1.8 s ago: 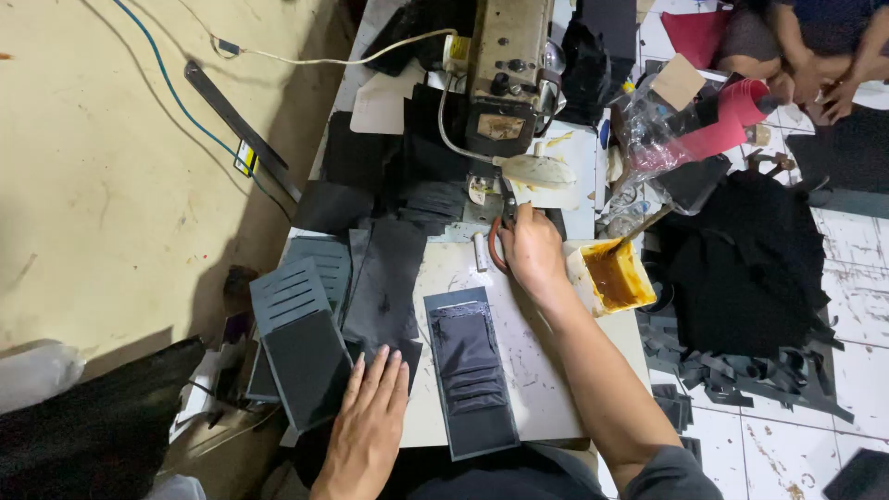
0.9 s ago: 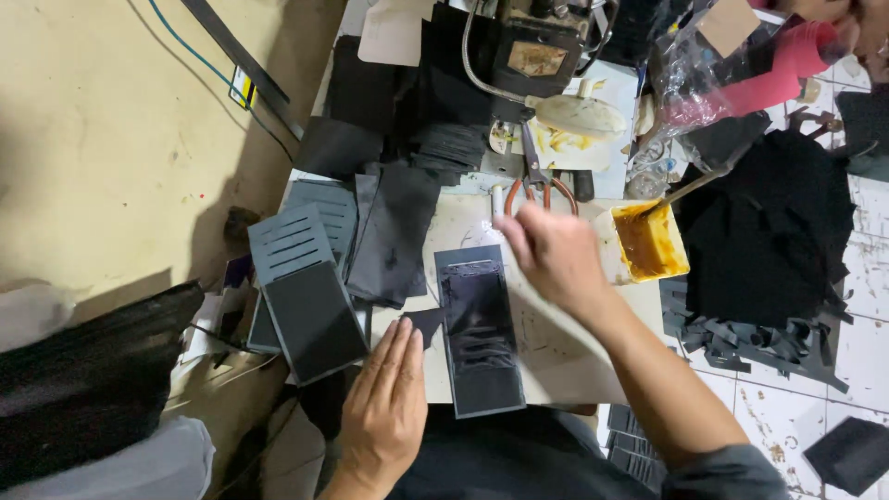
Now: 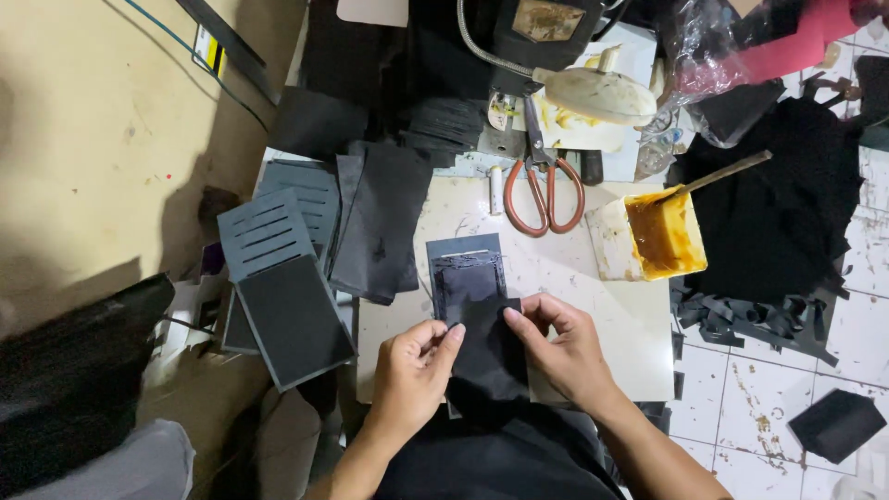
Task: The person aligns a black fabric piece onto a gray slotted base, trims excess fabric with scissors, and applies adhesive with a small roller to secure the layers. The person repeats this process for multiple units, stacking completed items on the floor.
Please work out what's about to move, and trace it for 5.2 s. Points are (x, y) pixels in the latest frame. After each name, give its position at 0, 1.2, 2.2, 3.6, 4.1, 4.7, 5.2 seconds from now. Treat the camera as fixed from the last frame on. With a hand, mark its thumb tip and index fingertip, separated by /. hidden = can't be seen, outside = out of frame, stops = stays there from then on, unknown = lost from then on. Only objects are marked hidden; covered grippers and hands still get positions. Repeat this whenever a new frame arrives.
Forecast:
black fabric piece: (489, 358) (482, 343) stops
left hand: (460, 334)/(453, 351) (451, 294)/(435, 312) (451, 294)/(435, 312) (474, 319)/(454, 276) (474, 317)/(453, 277) stops
right hand: (511, 319)/(511, 327) (497, 277)/(511, 275) (499, 278)/(502, 262) (460, 258)/(500, 199) (493, 255)/(531, 196) (495, 257)/(527, 195) (510, 255)/(543, 196)

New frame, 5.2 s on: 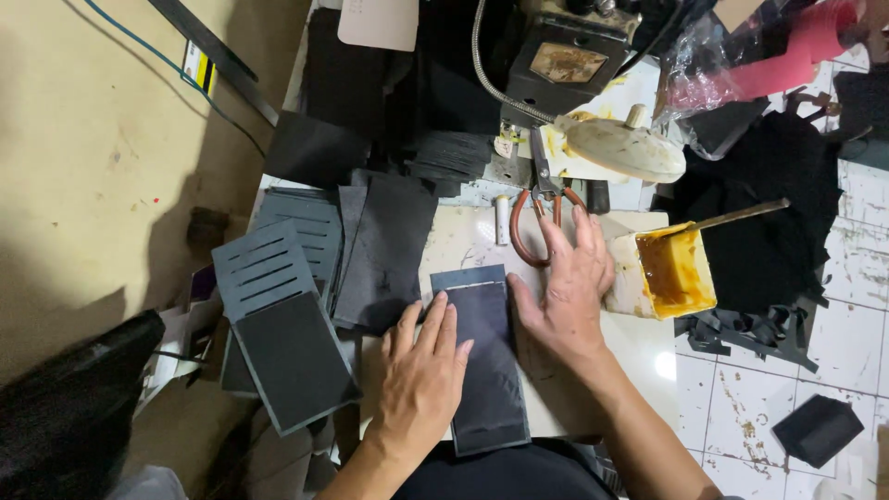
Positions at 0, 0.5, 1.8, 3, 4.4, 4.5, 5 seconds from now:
red-handled scissors: (545, 193) (545, 193) (545, 193) (545, 193) (556, 238) (570, 260) (588, 387)
black fabric piece: (483, 365) (483, 365) (483, 365) (477, 374) (445, 384) stops
gray slotted base panel: (481, 360) (481, 360) (481, 360) (477, 370) (446, 377) stops
left hand: (473, 347)/(450, 308) (431, 336)/(425, 293) (375, 348)/(383, 363) (476, 352)/(479, 335) (442, 358)/(439, 331) (442, 353)/(439, 327) (450, 360)/(451, 332)
right hand: (512, 279)/(547, 221) (493, 287)/(531, 231) (399, 276)/(408, 195) (542, 324)/(552, 278) (561, 267)/(552, 229) (561, 304)/(558, 275) (580, 404)/(589, 360)

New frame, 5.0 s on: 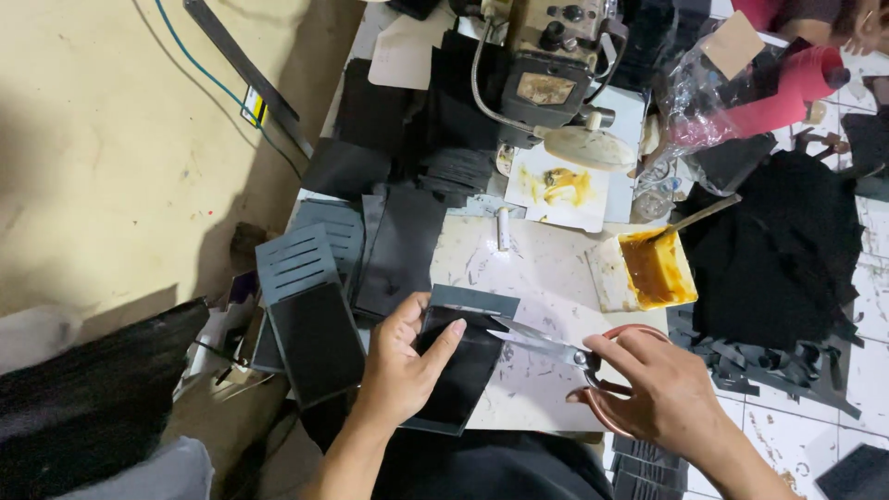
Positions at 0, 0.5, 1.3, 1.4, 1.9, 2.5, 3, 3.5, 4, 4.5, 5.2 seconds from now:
black fabric piece: (456, 368) (457, 377) (461, 385) stops
gray slotted base panel: (458, 360) (461, 369) (464, 376) stops
left hand: (460, 330)/(461, 305) (466, 348)/(475, 315) (467, 357)/(474, 318) (471, 364)/(478, 320) (471, 365)/(477, 319) (471, 366)/(477, 318) (471, 368)/(475, 322) (471, 365)/(479, 321) (473, 364)/(476, 316) (472, 362)/(477, 318) (473, 363)/(478, 323)
right hand: (582, 384)/(587, 339) (593, 389)/(590, 341) (595, 386)/(582, 344) (593, 387)/(580, 346) (586, 393)/(575, 351) (590, 398)/(570, 354) (591, 400)/(572, 357) (598, 390)/(590, 348) (593, 392)/(581, 352) (605, 386)/(597, 342) (591, 389)/(582, 349)

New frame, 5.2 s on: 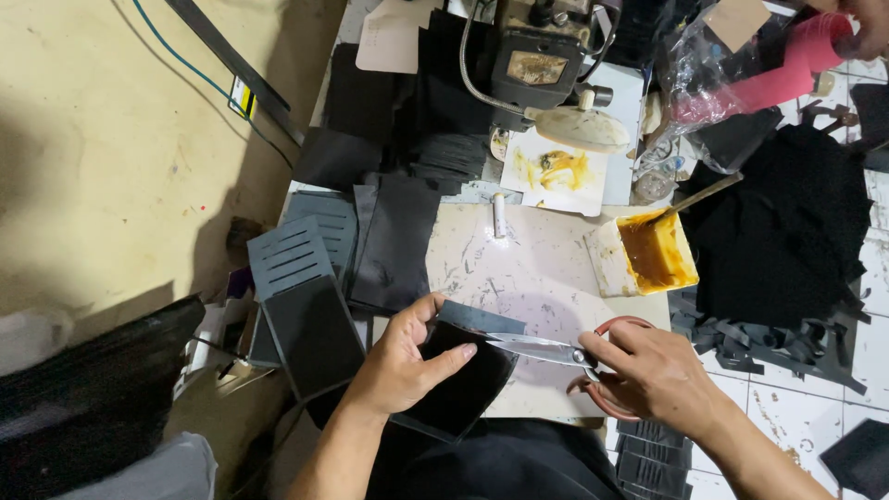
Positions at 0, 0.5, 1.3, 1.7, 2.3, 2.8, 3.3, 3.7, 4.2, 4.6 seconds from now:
red-handled scissors: (583, 358) (584, 357) (599, 341) (591, 353) (581, 350) (572, 346) (564, 293) (537, 231) (539, 220) (540, 203)
black fabric piece: (457, 382) (454, 381) (457, 377) (454, 375) (456, 376) (459, 377) (448, 374) (438, 368) (435, 379) (457, 365)
gray slotted base panel: (460, 374) (457, 372) (460, 369) (456, 366) (457, 368) (461, 368) (450, 366) (438, 363) (442, 369) (458, 358)
left hand: (468, 356)/(473, 315) (468, 354)/(472, 314) (466, 350)/(470, 311) (463, 346)/(463, 308) (464, 347)/(468, 317) (466, 350)/(472, 305) (460, 337)/(456, 311) (444, 322)/(446, 316) (484, 341)/(484, 306) (452, 318)/(466, 285)
right hand: (591, 378)/(580, 338) (588, 374)/(581, 336) (593, 365)/(596, 324) (585, 369)/(594, 333) (589, 370)/(579, 330) (572, 364)/(571, 327) (553, 327)/(566, 282) (530, 262)/(552, 224) (525, 267)/(531, 239) (509, 330)/(495, 274)

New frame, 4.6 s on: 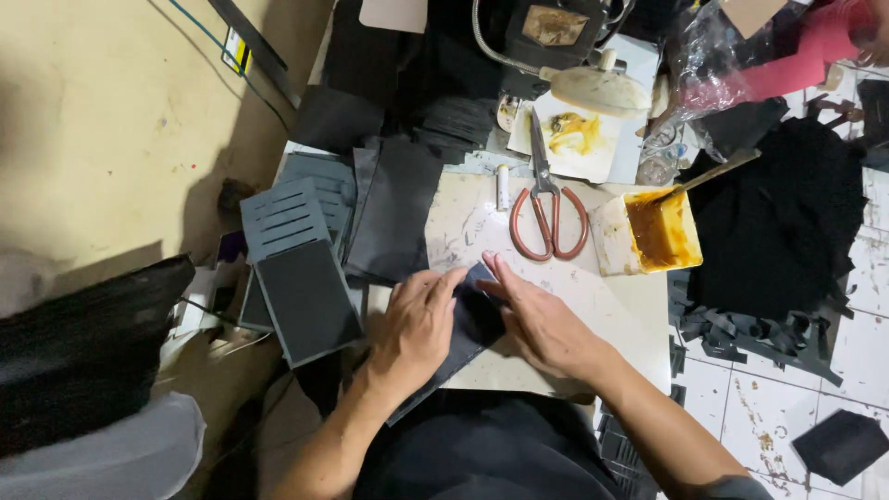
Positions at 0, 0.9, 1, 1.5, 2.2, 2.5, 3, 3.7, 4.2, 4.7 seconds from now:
black fabric piece: (451, 347) (448, 343) (448, 343) (448, 343) (448, 343) (448, 343) (448, 343) (459, 339) (459, 311) (458, 310)
gray slotted base panel: (453, 340) (451, 338) (451, 338) (451, 338) (451, 338) (451, 338) (451, 338) (462, 337) (462, 310) (462, 309)
small white glue applicator stick: (501, 187) (501, 187) (501, 187) (489, 192) (717, 225) (709, 233) (676, 235) (699, 219) (569, 282) (525, 255)
left hand: (450, 299)/(466, 267) (458, 333)/(434, 289) (456, 337)/(434, 289) (452, 337)/(434, 301) (540, 266)/(529, 216) (539, 261)/(533, 206) (456, 337)/(421, 292) (465, 310)/(458, 289) (488, 315)/(468, 278) (487, 313)/(465, 276)
right hand: (507, 313)/(497, 257) (523, 302)/(474, 197) (451, 321)/(418, 233) (493, 213)/(482, 193) (704, 230)/(721, 208) (696, 237)/(702, 217) (673, 240)/(667, 220) (688, 251)/(684, 218) (566, 287)/(558, 266) (526, 263)/(519, 242)

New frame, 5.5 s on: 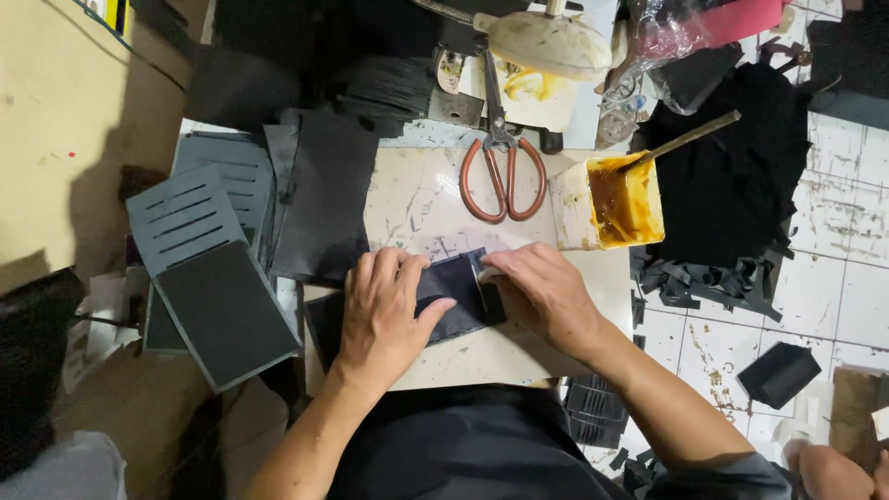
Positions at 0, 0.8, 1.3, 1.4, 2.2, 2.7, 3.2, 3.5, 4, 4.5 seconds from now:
black fabric piece: (421, 301) (421, 301) (431, 316) (452, 328) (454, 325) (461, 331) stops
gray slotted base panel: (425, 300) (425, 300) (435, 313) (457, 324) (451, 322) (460, 326) stops
small white glue applicator stick: (492, 271) (499, 319) (686, 284) (700, 249) (661, 205) (541, 266) (494, 234) (495, 254) (496, 260) (497, 280)
left hand: (453, 305)/(427, 265) (452, 310)/(428, 263) (444, 307)/(426, 283) (444, 323)/(434, 286) (425, 300)/(402, 253) (414, 281)/(398, 239) (442, 318)/(406, 229) stops
right hand: (498, 273)/(480, 256) (512, 326)/(488, 312) (681, 294)/(703, 275) (706, 263)/(717, 233) (659, 223)/(654, 192) (534, 273)/(532, 244) (494, 235)/(493, 212) (497, 255)/(493, 231) (498, 259)/(493, 236) (501, 282)/(494, 258)

